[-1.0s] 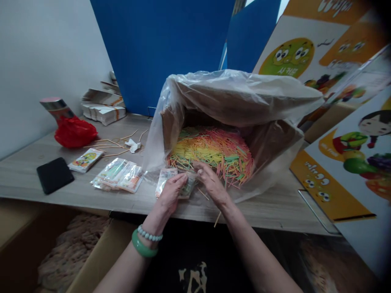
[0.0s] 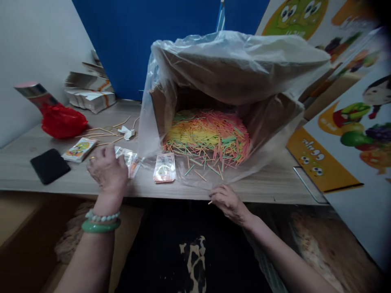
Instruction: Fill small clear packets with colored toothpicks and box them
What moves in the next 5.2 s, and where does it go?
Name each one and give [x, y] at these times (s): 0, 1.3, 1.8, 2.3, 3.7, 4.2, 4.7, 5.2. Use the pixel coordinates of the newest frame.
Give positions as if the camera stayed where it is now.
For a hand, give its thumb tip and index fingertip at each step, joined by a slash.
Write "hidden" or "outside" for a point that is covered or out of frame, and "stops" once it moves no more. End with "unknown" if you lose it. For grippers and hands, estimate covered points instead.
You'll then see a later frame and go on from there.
left hand: [126, 158]/[122, 148] [210, 185]/[211, 190] stops
right hand: [214, 199]/[211, 203] [222, 167]/[222, 166] [204, 154]/[201, 155] [203, 157]/[203, 154] unknown

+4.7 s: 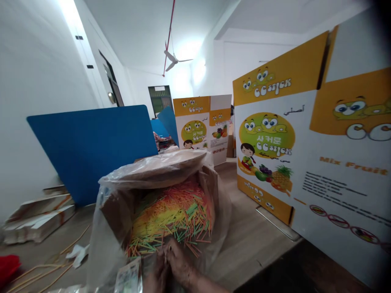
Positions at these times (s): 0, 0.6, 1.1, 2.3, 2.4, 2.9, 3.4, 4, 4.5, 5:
small clear printed packet: hidden [126, 288] [128, 289] [145, 273] [147, 275] [146, 271] [151, 270] [146, 273] stops
bunch of colored toothpicks: hidden [160, 272] [163, 269] hidden hidden [168, 248] [156, 248] [155, 255] [152, 260] [152, 260]
left hand: [169, 258]/[170, 251] outside [127, 280]/[118, 291] unknown

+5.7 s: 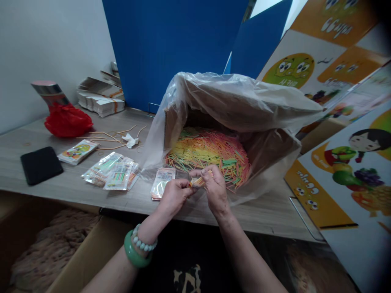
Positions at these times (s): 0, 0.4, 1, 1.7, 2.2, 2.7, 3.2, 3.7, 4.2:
small clear printed packet: [195, 184] [196, 180] [204, 176] [125, 169] [129, 168] [124, 177] stops
left hand: [200, 187]/[187, 195] [199, 182]/[196, 193] [206, 167]/[208, 169] [134, 167]/[134, 171] [135, 173]/[132, 163] [189, 191]/[187, 192] [206, 215]/[203, 221] stops
right hand: [202, 170]/[203, 175] [200, 168]/[198, 174] [211, 171]/[209, 172] [175, 186]/[178, 186] [176, 181]/[173, 181] [194, 192]/[191, 195] [215, 181]/[212, 183] [205, 187]/[202, 184] [226, 195]/[221, 179]

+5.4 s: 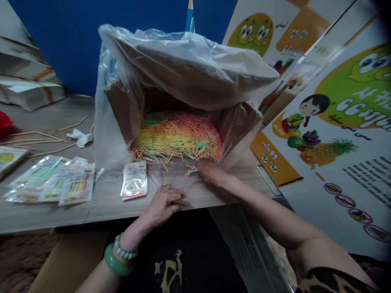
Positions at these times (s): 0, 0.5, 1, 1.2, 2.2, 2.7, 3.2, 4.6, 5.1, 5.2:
right hand: [201, 167]/[198, 169] [197, 167]/[195, 168] [193, 170]/[190, 166] [197, 168]/[195, 165] [163, 167]/[167, 162] [170, 160]/[172, 164] [168, 169]/[173, 170] unknown

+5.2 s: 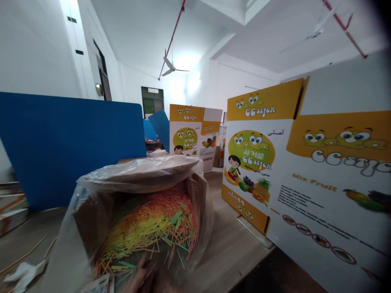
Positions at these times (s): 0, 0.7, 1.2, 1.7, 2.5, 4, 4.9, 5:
small clear printed packet: [101, 286] outside outside outside outside outside outside outside
bunch of colored toothpicks: hidden [153, 266] [154, 262] [147, 266] [131, 278] [130, 292] hidden hidden

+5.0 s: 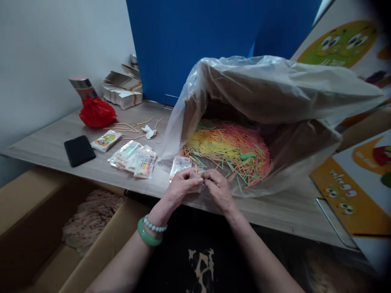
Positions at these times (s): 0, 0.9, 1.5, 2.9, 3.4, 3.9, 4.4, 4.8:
small clear printed packet: [195, 181] [176, 173] [150, 156] [149, 163] stops
small clear printed packet: [180, 166] [180, 166] [183, 167] [184, 164] [211, 170] [206, 171] [204, 177] [209, 179]
bunch of colored toothpicks: hidden hidden hidden hidden hidden [218, 167] [220, 169] [224, 159]
left hand: [206, 178]/[204, 176] [178, 166]/[179, 172] [153, 154]/[152, 147] [190, 163]/[187, 163] [210, 172]/[212, 172] [209, 169]/[207, 169] [208, 174]/[203, 178] [216, 177]/[204, 181]
right hand: [205, 179]/[206, 184] [193, 178]/[192, 183] [193, 167]/[191, 166] [190, 140]/[188, 141] [213, 166]/[210, 161] [214, 168]/[211, 165] [220, 163]/[219, 164] [225, 150]/[224, 154]

